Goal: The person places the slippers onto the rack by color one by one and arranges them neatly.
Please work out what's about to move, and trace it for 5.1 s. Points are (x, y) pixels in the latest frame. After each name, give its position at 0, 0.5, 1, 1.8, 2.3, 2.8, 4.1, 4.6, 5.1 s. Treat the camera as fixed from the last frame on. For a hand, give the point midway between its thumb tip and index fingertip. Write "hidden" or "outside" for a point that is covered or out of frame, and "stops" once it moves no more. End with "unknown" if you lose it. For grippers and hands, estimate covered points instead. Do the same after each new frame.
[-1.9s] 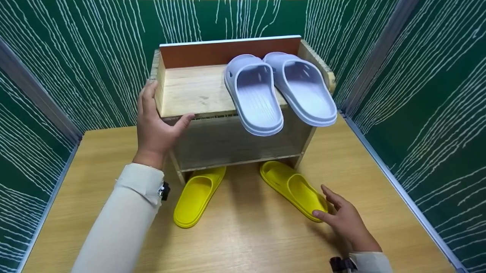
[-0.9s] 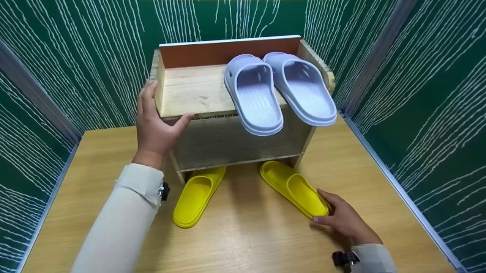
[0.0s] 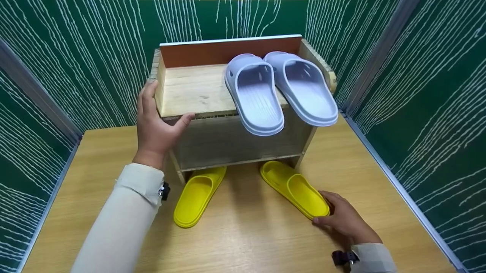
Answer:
yellow slipper: (295, 190) (298, 189) (300, 190) (300, 193) (297, 190) (295, 181) (293, 163) (290, 159) (287, 152)
right hand: (324, 205) (327, 200) (330, 197) (335, 199) (334, 197) (331, 190) (321, 178) (315, 176) (310, 169)

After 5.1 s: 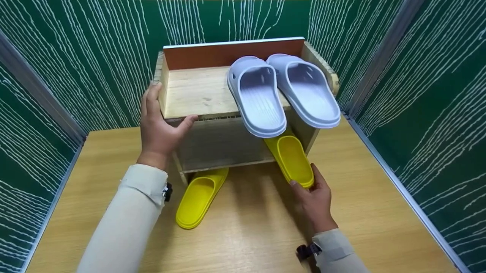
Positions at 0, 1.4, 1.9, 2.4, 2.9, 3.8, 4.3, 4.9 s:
yellow slipper: (289, 154) (288, 151) (286, 147) (285, 142) stops
left hand: (190, 98) (190, 98) (190, 98) (190, 98) (190, 98) (189, 96) (189, 95) (178, 124)
right hand: (313, 171) (313, 176) (311, 170) (308, 164) (306, 161) (320, 159) (350, 141) (378, 106)

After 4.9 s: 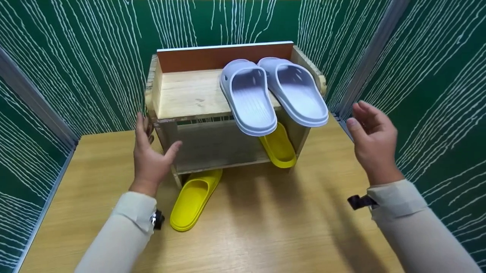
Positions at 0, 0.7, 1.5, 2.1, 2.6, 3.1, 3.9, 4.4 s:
yellow slipper: (195, 196) (195, 196) (195, 196) (196, 195) (199, 193) (200, 193) (204, 196) (213, 197)
left hand: (171, 126) (187, 176) (191, 196) (193, 205) (196, 210) (195, 210) (195, 207) (202, 207)
right hand: (364, 107) (335, 78) (329, 77) stops

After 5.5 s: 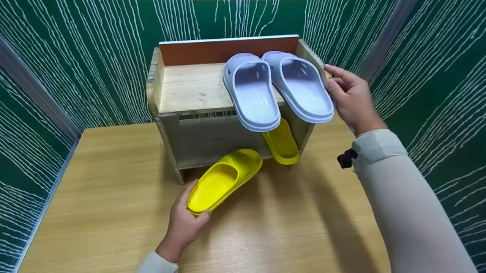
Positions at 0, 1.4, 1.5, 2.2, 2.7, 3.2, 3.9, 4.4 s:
yellow slipper: (225, 180) (239, 163) (240, 161) (242, 154) (242, 153) (241, 153) (243, 150) (243, 147)
left hand: (213, 193) (242, 179) (243, 177) (250, 170) (250, 171) (242, 181) (250, 176) (252, 173)

